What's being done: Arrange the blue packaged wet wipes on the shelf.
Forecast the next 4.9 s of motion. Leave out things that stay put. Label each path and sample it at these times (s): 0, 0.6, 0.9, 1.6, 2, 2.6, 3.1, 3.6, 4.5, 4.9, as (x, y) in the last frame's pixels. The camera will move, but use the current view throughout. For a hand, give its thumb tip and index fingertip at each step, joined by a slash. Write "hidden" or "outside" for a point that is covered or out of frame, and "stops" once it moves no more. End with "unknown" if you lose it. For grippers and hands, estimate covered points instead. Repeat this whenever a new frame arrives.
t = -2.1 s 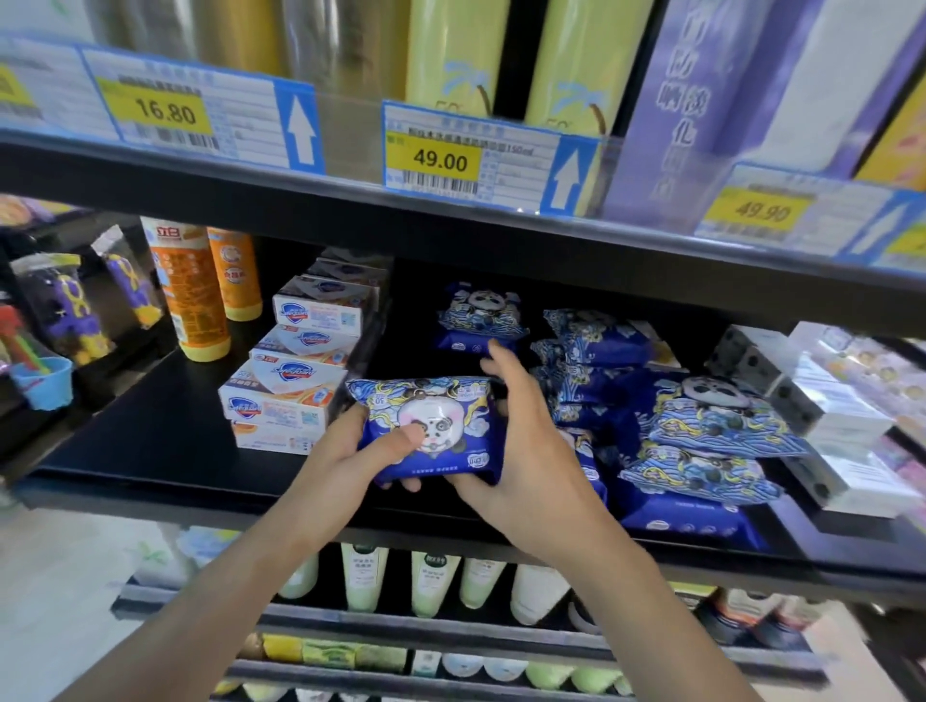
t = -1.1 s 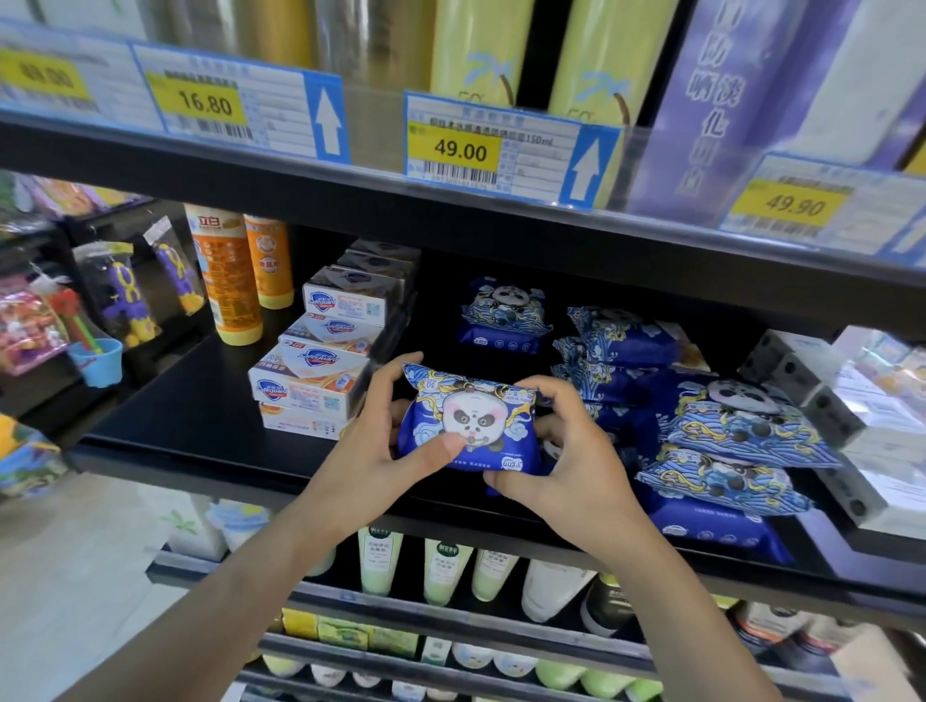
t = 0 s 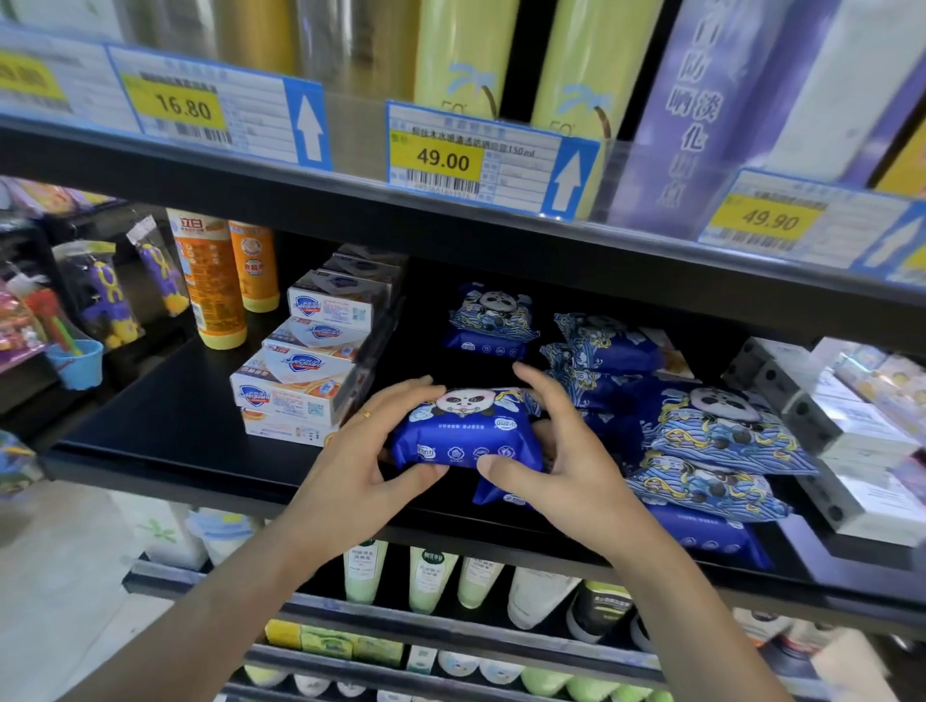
blue panda wet wipes pack: (467, 428) (469, 418) (470, 411) (457, 424) (455, 425) (459, 429) (461, 423) (464, 423) (460, 413) (458, 411)
left hand: (438, 466)/(443, 392) (444, 444)/(439, 387) (443, 444)/(436, 400) (425, 420)/(431, 409) (418, 420)/(431, 414) (419, 421)/(437, 416) (439, 475)/(416, 359) (433, 460)/(429, 385) (428, 435)/(425, 403) (432, 418)/(425, 387)
right hand: (480, 462)/(512, 364) (496, 449)/(491, 394) (497, 435)/(495, 394) (480, 476)/(528, 346) (478, 485)/(517, 357) (474, 490)/(494, 396) (483, 475)/(506, 391) (492, 450)/(501, 392) (488, 455)/(496, 388) (487, 440)/(506, 443)

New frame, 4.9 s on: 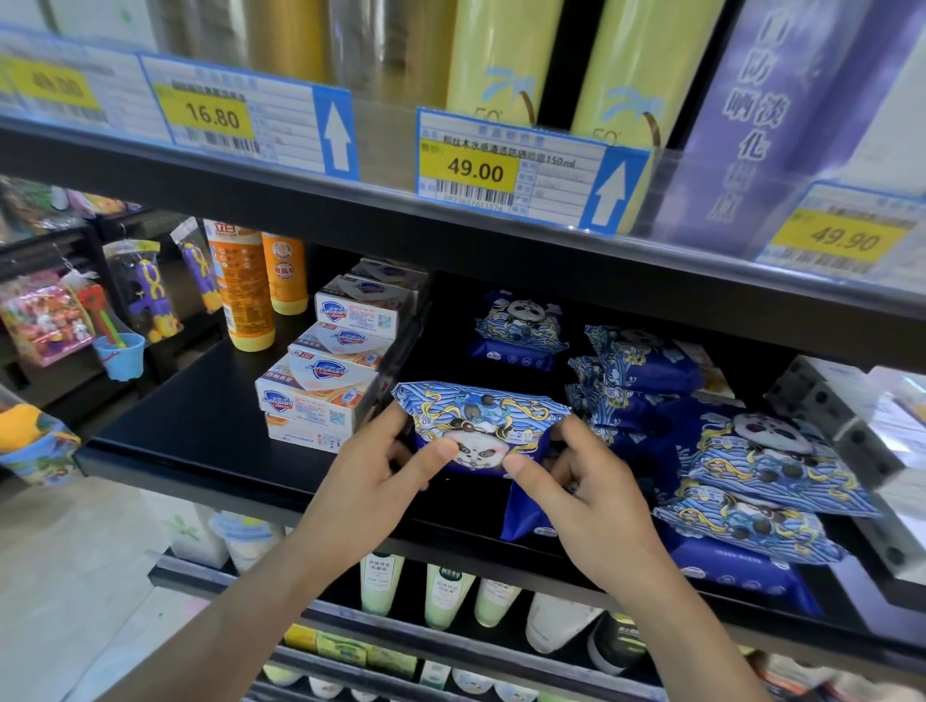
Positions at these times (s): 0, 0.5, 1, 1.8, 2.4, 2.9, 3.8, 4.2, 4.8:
blue panda wet wipes pack: (480, 427) (476, 435) (469, 437) (478, 385) (493, 380) (552, 426) (572, 450) (582, 458) (582, 458)
blue panda wet wipes pack: (521, 320) (521, 320) (521, 320) (521, 320) (521, 320) (521, 320) (521, 320) (521, 320) (499, 316)
left hand: (453, 434)/(448, 400) (448, 440)/(450, 410) (443, 426)/(440, 444) (420, 417)/(438, 412) (422, 438)/(439, 434) (421, 447)/(441, 440) (423, 457)/(442, 450) stops
right hand: (511, 459)/(530, 463) (520, 446)/(515, 426) (484, 477)/(544, 368) (470, 411)/(466, 345) (494, 413)/(480, 347) (546, 458)/(522, 375) (550, 456)/(531, 388) (494, 340)/(492, 311) (534, 342)/(512, 311)

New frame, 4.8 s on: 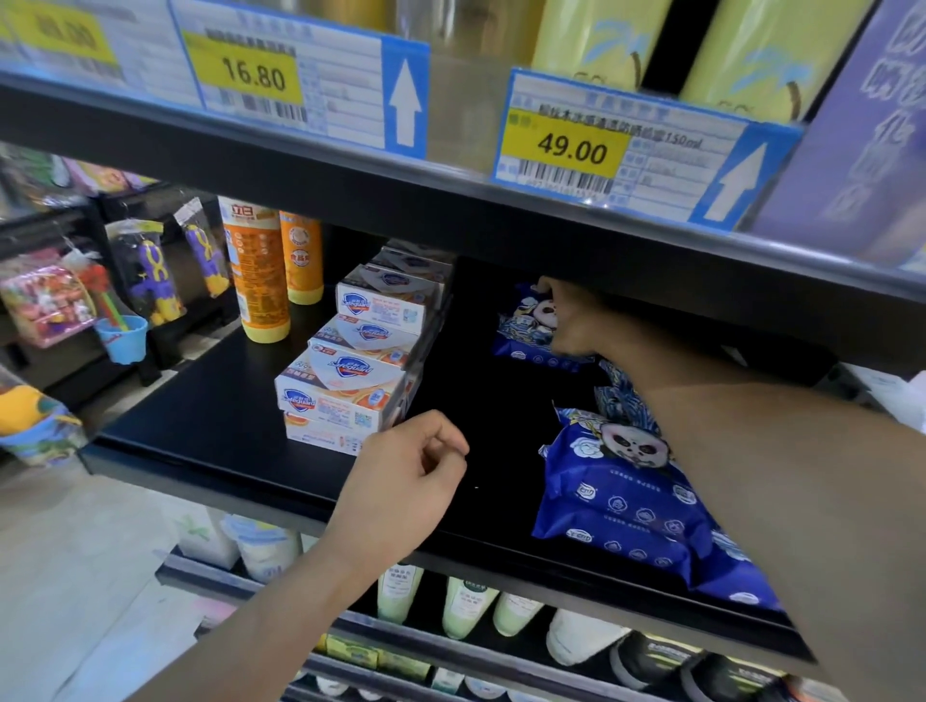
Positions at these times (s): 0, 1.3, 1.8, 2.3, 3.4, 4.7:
left hand: (453, 457)/(469, 458) (444, 440)/(450, 414) (448, 484)/(458, 456) (453, 506)/(464, 463) (499, 632)/(495, 452) (535, 546)/(526, 498)
right hand: (563, 341)/(539, 308) (509, 525)/(540, 369) (500, 605)/(563, 447) (523, 592)/(566, 473) (561, 639)/(602, 503) (578, 600)/(610, 483)

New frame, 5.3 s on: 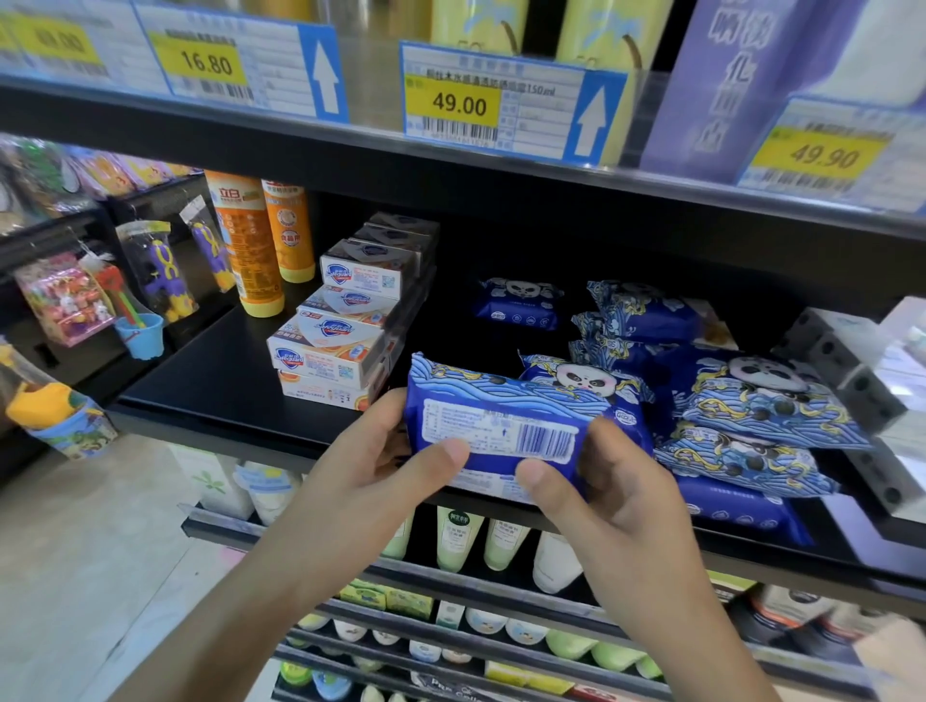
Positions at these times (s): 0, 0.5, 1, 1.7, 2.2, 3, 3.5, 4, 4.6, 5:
blue panda wet wipes pack: (499, 431) (484, 449) (471, 447) (493, 446) (508, 437) (377, 404) (399, 375) (412, 393) (440, 386) (440, 386)
blue panda wet wipes pack: (518, 302) (518, 302) (518, 302) (518, 302) (518, 302) (518, 302) (518, 302) (518, 302) (497, 294) (496, 309)
left hand: (462, 446)/(471, 393) (457, 444)/(463, 411) (441, 424)/(446, 412) (450, 430)/(453, 385) (468, 473)/(456, 400) (369, 380)/(378, 391) (355, 397)/(365, 393) (376, 418)/(383, 385) (457, 398)/(469, 365) (455, 399)/(467, 375)
right hand: (527, 469)/(524, 442) (526, 484)/(543, 400) (493, 539)/(544, 390) (521, 512)/(531, 409) (551, 436)/(521, 464) (375, 482)/(398, 367) (413, 426)/(405, 345) (399, 419)/(409, 370) (507, 339)/(512, 279) (514, 335)/(511, 283)

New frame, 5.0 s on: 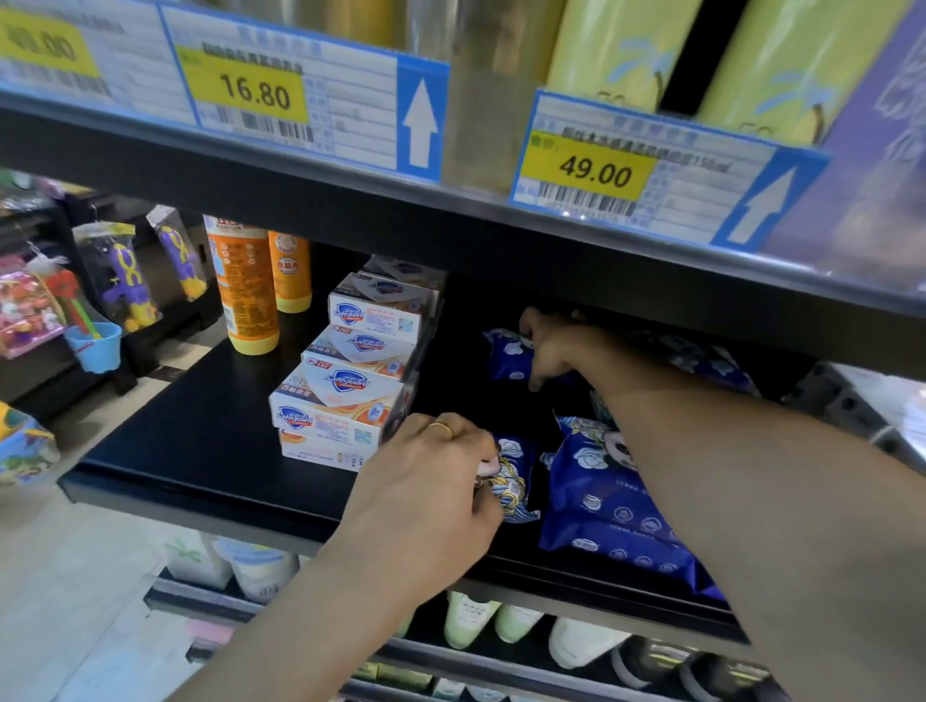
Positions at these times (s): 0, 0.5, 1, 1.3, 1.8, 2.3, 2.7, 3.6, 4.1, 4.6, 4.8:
blue panda wet wipes pack: (515, 353) (481, 329) (509, 471) (515, 513) (545, 547) (557, 551) (567, 548) (580, 585) (586, 568) (603, 559) (617, 568)
left hand: (493, 473)/(503, 443) (463, 440)/(416, 362) (464, 459)/(460, 419) (474, 515)/(449, 409) (485, 552)/(454, 391) (511, 644)/(519, 472) (512, 617)/(541, 475) (514, 619)/(556, 519) (541, 626)/(553, 511) (536, 597)/(531, 519) (562, 613)/(519, 449)
right hand: (536, 384)/(529, 325) (483, 369)/(488, 305) (512, 534)/(554, 394) (543, 569)/(582, 445) (556, 612)/(616, 479) (568, 608)/(623, 473) (584, 610)/(627, 468) (582, 687)/(633, 487) (613, 614)/(609, 523) (643, 599)/(623, 550) (657, 596)/(613, 541)

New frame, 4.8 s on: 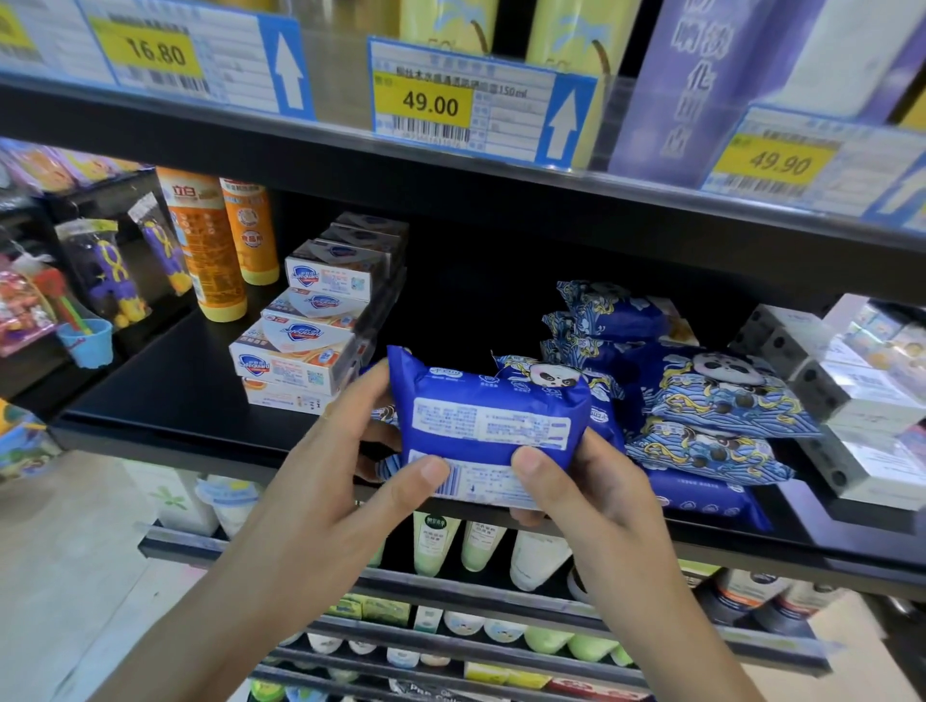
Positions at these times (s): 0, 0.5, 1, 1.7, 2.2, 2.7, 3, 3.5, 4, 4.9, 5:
blue panda wet wipes pack: (488, 434) (480, 455) (488, 452) (476, 434) (469, 457) (488, 433) (481, 443) (444, 411) (433, 320) (475, 295) (473, 296)
left hand: (440, 468)/(417, 353) (465, 539)/(449, 370) (496, 537)/(463, 399) (452, 456)/(447, 396) (448, 438)/(457, 398) (469, 474)/(441, 405) (451, 451)/(448, 426) (418, 386)/(422, 416) (356, 348)/(377, 357) (386, 473)/(419, 425) (390, 457)/(418, 420)
right hand: (526, 459)/(503, 428) (522, 451)/(490, 452) (590, 439)/(516, 457) (490, 505)/(522, 388) (498, 506)/(507, 439) (520, 469)/(518, 429) (532, 458)/(515, 448) (460, 489)/(470, 377) (438, 378)/(415, 286) (486, 305)/(470, 277) (487, 299)/(467, 279)

